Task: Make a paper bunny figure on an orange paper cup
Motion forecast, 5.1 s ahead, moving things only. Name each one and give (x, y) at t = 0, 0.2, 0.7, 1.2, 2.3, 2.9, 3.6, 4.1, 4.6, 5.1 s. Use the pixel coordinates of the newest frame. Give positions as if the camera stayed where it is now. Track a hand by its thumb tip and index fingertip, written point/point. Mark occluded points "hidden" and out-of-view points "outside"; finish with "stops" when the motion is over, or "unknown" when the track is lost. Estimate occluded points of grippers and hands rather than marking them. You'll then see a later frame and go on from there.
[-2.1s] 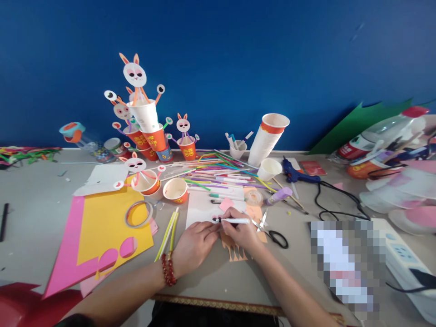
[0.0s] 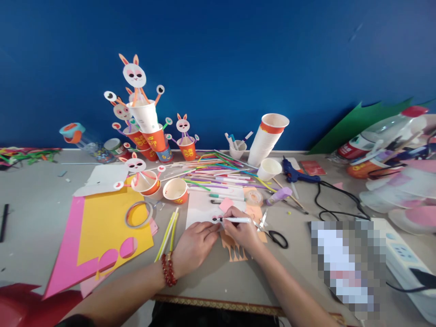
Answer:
white marker with black band: (236, 220) (236, 219) (237, 219) (249, 216) (241, 217) stops
right hand: (227, 220)/(226, 223) (227, 219)/(227, 223) (227, 220)/(226, 222) (236, 213)/(235, 215) (230, 216)/(231, 220) stops

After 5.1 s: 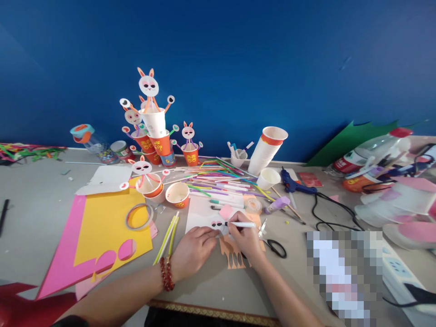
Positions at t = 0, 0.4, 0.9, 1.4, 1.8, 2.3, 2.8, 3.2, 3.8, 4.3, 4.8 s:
white marker with black band: (240, 224) (241, 225) (255, 221) (253, 244) (245, 249) (248, 259) (225, 193) (230, 193) stops
left hand: (213, 246)/(219, 243) (213, 246)/(219, 243) (213, 246)/(220, 243) (214, 241)/(217, 239) (216, 248)/(219, 244) (219, 264)/(229, 234) (211, 197)/(218, 193) (220, 193)/(225, 191) (210, 237)/(214, 229) (206, 240)/(213, 236) (206, 239)/(214, 236)
right hand: (231, 223)/(231, 227) (231, 224)/(232, 227) (241, 216)/(243, 219) (238, 240)/(240, 245) (229, 247)/(231, 253) (233, 254)/(236, 264) (266, 226)/(259, 223) (257, 242)/(254, 248) (253, 249)/(245, 245) (242, 229)/(235, 228) (305, 211)/(302, 213)

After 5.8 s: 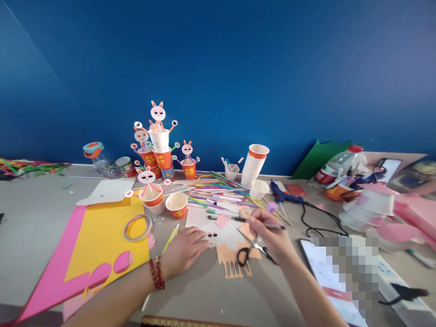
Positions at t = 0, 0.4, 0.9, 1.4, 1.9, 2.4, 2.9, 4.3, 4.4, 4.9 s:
thin pen with black grip: (253, 223) (224, 218) (226, 221) stops
right hand: (253, 216)/(254, 222) (218, 219)/(218, 220) (217, 225)/(218, 226) (217, 226)/(216, 229) (217, 226)/(216, 229) (217, 226)/(216, 228) (217, 226)/(216, 228) (219, 226)/(218, 227) stops

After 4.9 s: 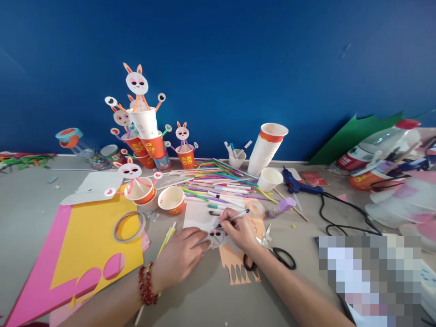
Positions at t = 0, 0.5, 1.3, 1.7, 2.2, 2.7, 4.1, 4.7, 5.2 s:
thin pen with black grip: (232, 219) (231, 219) (233, 219) (233, 220) (234, 219) (236, 219) (236, 220) (240, 217) (246, 214)
right hand: (224, 223)/(223, 225) (223, 224)/(222, 226) (224, 223)/(224, 227) (225, 222)/(224, 225) (225, 220)/(225, 226) (227, 220)/(225, 224) (228, 220)/(225, 224) (230, 218)/(227, 223) (233, 208)/(232, 210)

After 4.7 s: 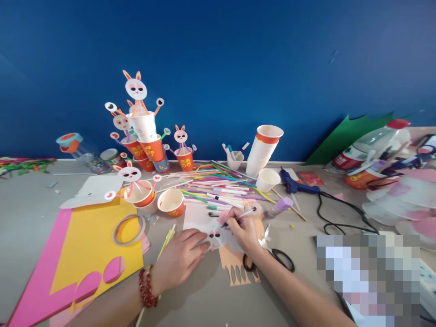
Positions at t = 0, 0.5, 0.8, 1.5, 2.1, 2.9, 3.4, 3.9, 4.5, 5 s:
thin pen with black grip: (238, 218) (245, 214) (274, 204) (284, 242) (260, 233) (262, 242) (224, 204) (216, 207) stops
small black pen cap: (213, 215) (213, 215) (213, 215) (213, 215) (215, 214) (234, 240) (207, 205) (204, 206) (200, 208) (200, 208)
left hand: (201, 254)/(212, 246) (201, 254)/(211, 246) (202, 254)/(211, 248) (201, 237)/(201, 243) (211, 215)/(214, 216) (237, 242)/(236, 244) (214, 210)/(216, 211) (214, 232)/(217, 230) (200, 253)/(203, 250) (208, 264)/(212, 266)
right hand: (229, 219)/(226, 224) (231, 209)/(231, 211) (256, 199)/(254, 200) (276, 234)/(269, 244) (251, 227)/(247, 229) (253, 235)/(246, 238) (248, 233)/(236, 219) (235, 241)/(229, 244) (223, 250)/(223, 252) (224, 250)/(222, 252)

